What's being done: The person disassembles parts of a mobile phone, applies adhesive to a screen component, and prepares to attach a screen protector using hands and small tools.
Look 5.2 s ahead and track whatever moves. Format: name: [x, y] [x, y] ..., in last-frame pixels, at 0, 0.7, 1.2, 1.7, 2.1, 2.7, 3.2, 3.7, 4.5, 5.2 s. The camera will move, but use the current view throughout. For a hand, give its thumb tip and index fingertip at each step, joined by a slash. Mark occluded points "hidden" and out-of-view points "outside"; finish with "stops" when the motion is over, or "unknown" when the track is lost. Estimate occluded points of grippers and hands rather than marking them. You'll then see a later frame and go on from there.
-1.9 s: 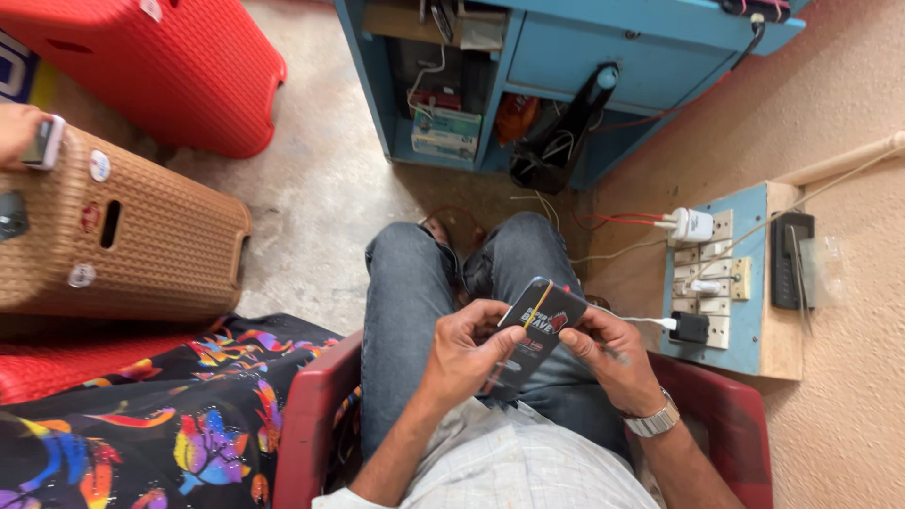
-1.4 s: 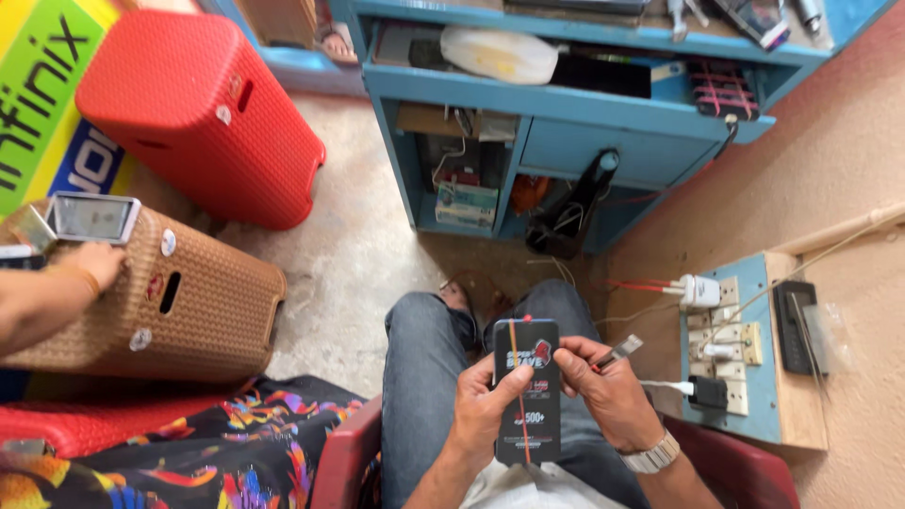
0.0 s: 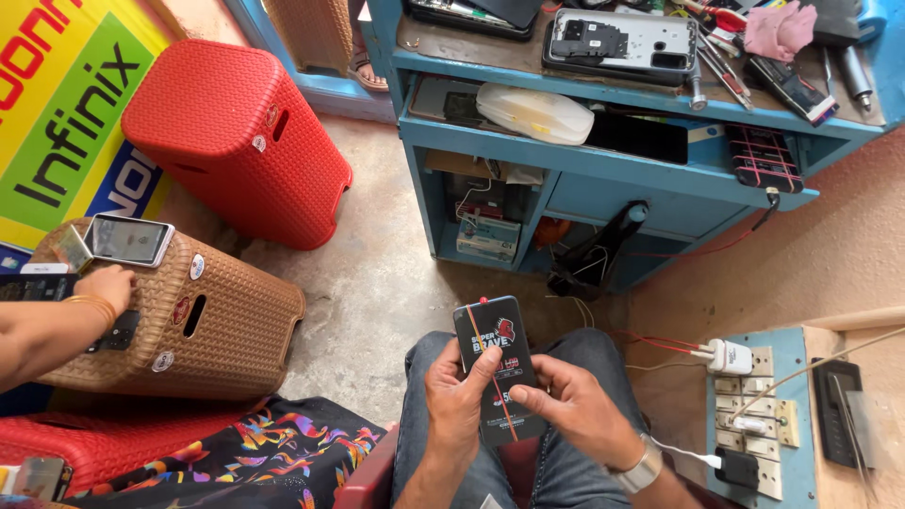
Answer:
phone with printed screen film and rubber band: [499, 370] [467, 364] [488, 393] [488, 397] [501, 418] [489, 414] [490, 415] [480, 403] [481, 398] [526, 421]
left hand: [495, 350]/[496, 338] [493, 365]/[454, 328] [468, 379]/[465, 339] [471, 390]/[459, 345] [434, 373]/[465, 334] [439, 371]/[466, 325] [444, 374]/[473, 328] [429, 367]/[457, 321] [432, 363]/[461, 318] [486, 387]/[495, 337]
right hand: [515, 392]/[503, 366] [496, 434]/[491, 385] [515, 428]/[519, 380] [524, 429]/[524, 380] [540, 434]/[530, 382] [525, 437]/[521, 392] [554, 320]/[562, 287] [524, 429]/[516, 396] [526, 423]/[517, 384] [544, 396]/[521, 407]

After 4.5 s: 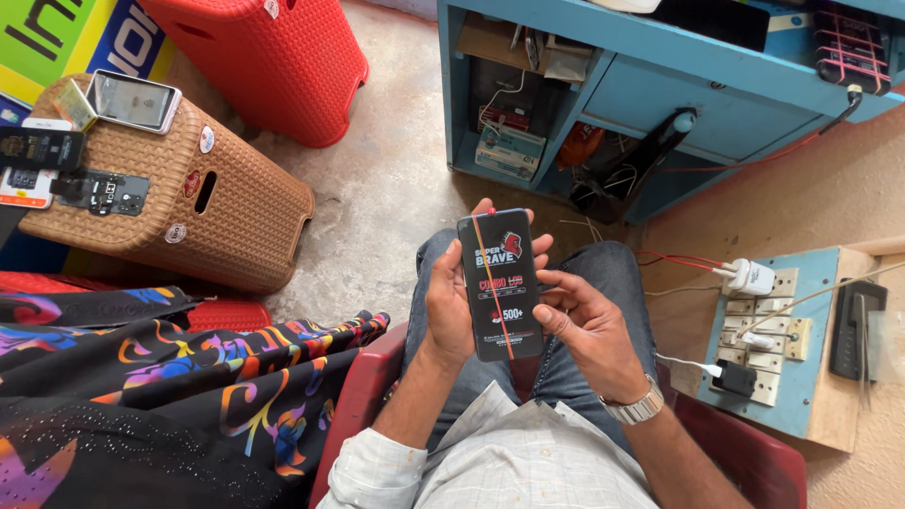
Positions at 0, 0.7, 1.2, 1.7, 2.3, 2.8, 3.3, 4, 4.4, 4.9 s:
phone with printed screen film and rubber band: [502, 284] [548, 306] [545, 312] [539, 286] [486, 295] [453, 295] [429, 267] [530, 314] [537, 323] [528, 324]
phone back cover, blue outside and black inside: hidden hidden hidden outside outside hidden hidden [670, 244] [643, 281] [606, 277]
left hand: [456, 241]/[490, 200] [514, 265]/[528, 216] [516, 263]/[528, 230] [488, 267]/[509, 226] [470, 289]/[480, 265] [441, 281]/[448, 255] [414, 253]/[425, 231] [539, 314]/[538, 289] [534, 293]/[534, 288] [528, 283]/[527, 283]
right hand: [544, 312]/[538, 277] [567, 288]/[539, 298] [565, 289]/[535, 298] [565, 279]/[542, 265] [637, 49]/[639, 38] outside outside [670, 293]/[665, 281] [616, 320]/[612, 298] [586, 314]/[586, 297]

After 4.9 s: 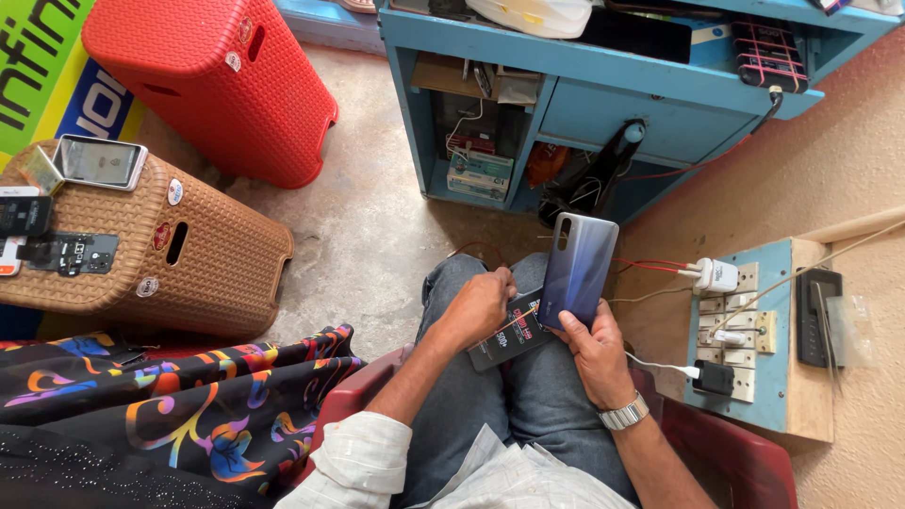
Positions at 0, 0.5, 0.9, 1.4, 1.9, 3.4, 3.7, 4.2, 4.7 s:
phone with printed screen film and rubber band: [515, 329] [515, 329] [515, 329] [515, 329] [515, 329] [549, 329] [559, 336] [551, 343] [549, 346]
tiny pale strip: hidden [486, 255] [518, 287] [521, 286] hidden hidden hidden hidden hidden
left hand: [507, 288]/[506, 288] [484, 259]/[481, 261] [511, 285]/[509, 286] [512, 284]/[510, 284] [455, 69]/[450, 68] [548, 349]/[538, 328] [550, 364]/[544, 333] [542, 368]/[534, 337] [538, 364]/[526, 343]
right hand: [566, 312]/[565, 296] [565, 313]/[563, 298] [564, 314]/[562, 295] [563, 313]/[560, 293] [566, 312]/[564, 294] [590, 318]/[572, 302] [594, 325]/[572, 312] stops

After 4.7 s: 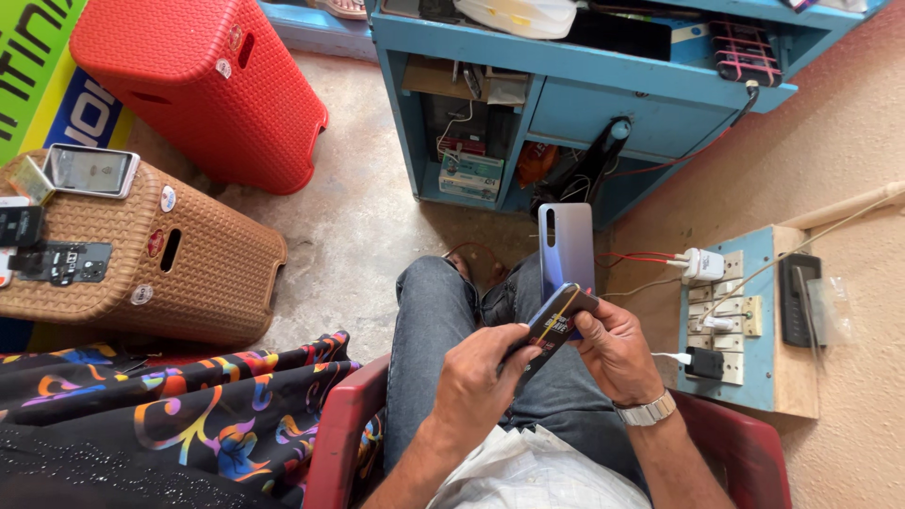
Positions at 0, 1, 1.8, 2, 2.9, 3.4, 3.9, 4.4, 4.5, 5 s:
phone with printed screen film and rubber band: [546, 334] [516, 360] stops
phone back cover, blue outside and black inside: [567, 260] [559, 227] [457, 227] [459, 228] [459, 222] [465, 219] outside [571, 132] [569, 140] [521, 166]
blue and red adhesive tube: outside outside outside outside outside outside outside [706, 25] [663, 57] outside
pink cloth: outside outside outside outside outside outside outside [623, 74] [619, 87] outside
left hand: [536, 349]/[524, 329] [532, 303]/[513, 260] [425, 190]/[479, 181] [437, 192]/[469, 181] [450, 188]/[453, 168] [462, 185]/[469, 158] outside [606, 76]/[600, 72] [606, 87]/[597, 83] [555, 136]/[536, 116]
right hand: [587, 317]/[566, 300] [577, 277]/[580, 247] outside outside outside outside outside [685, 91]/[699, 62] [652, 102]/[667, 83] outside

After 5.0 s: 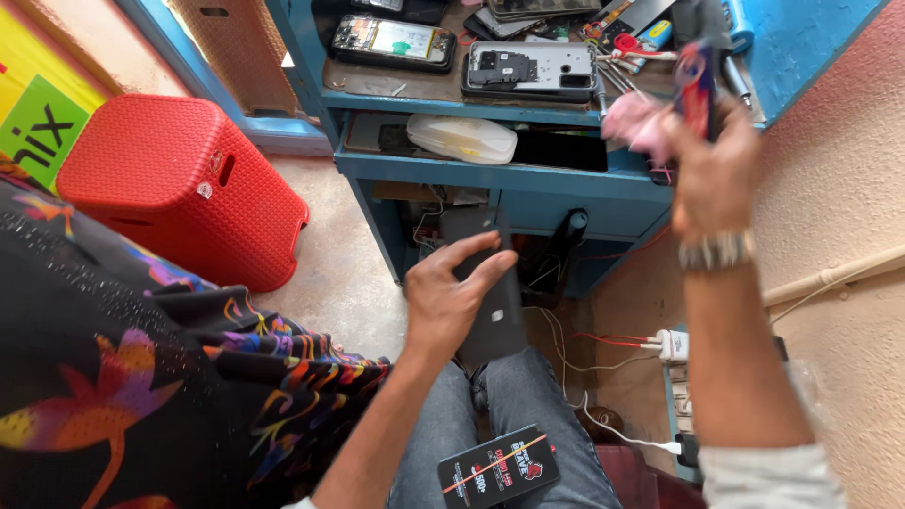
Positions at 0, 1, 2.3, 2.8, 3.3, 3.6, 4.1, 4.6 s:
phone back cover, blue outside and black inside: [482, 283] [461, 339] [461, 376] [443, 373] [454, 375] stops
blue and red adhesive tube: [696, 93] [506, 347] [502, 389] [527, 364] [483, 375] [465, 382] [469, 379] [472, 378]
pink cloth: [639, 124] [668, 100] stops
left hand: [508, 258]/[491, 238] [452, 333]/[463, 313] [393, 342]/[455, 315] [371, 343]/[441, 309] [383, 354]/[449, 312] [389, 356]/[451, 314] stops
right hand: [668, 121]/[692, 105] [517, 360]/[515, 361] [514, 402]/[497, 400] [548, 385]/[547, 362] [501, 388]/[498, 348] [484, 389]/[485, 360] [487, 383]/[487, 357] [488, 381]/[491, 356]

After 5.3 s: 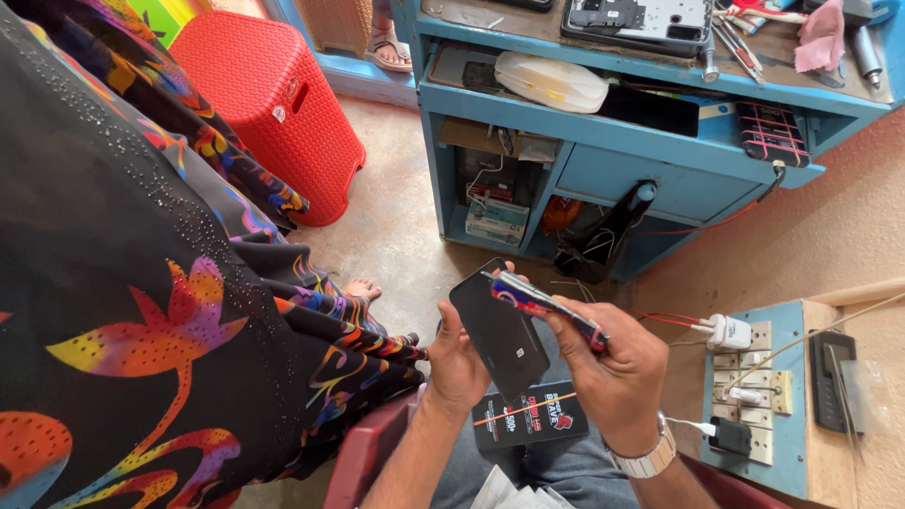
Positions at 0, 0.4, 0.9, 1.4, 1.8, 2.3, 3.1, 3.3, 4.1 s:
phone back cover, blue outside and black inside: [499, 328] [500, 329] [497, 329] [496, 330] [495, 329] [489, 324] [484, 318] [482, 316] [472, 308]
blue and red adhesive tube: [546, 307] [549, 305] [554, 303] [560, 301] [563, 301] [562, 311] [564, 329] [565, 335] [571, 357]
left hand: [437, 299]/[503, 268] [437, 299]/[505, 268] [436, 301]/[498, 277] [436, 303]/[496, 279] [436, 305]/[496, 279] [430, 297]/[495, 263] [424, 292]/[486, 257] [422, 290]/[483, 254] [408, 282]/[472, 245]
right hand: [549, 320]/[555, 297] [552, 318]/[559, 296] [557, 314]/[564, 295] [563, 308]/[570, 289] [566, 307]/[573, 288] [564, 317]/[573, 299] [569, 335]/[578, 319] [570, 340]/[579, 324] [577, 362]/[583, 346]

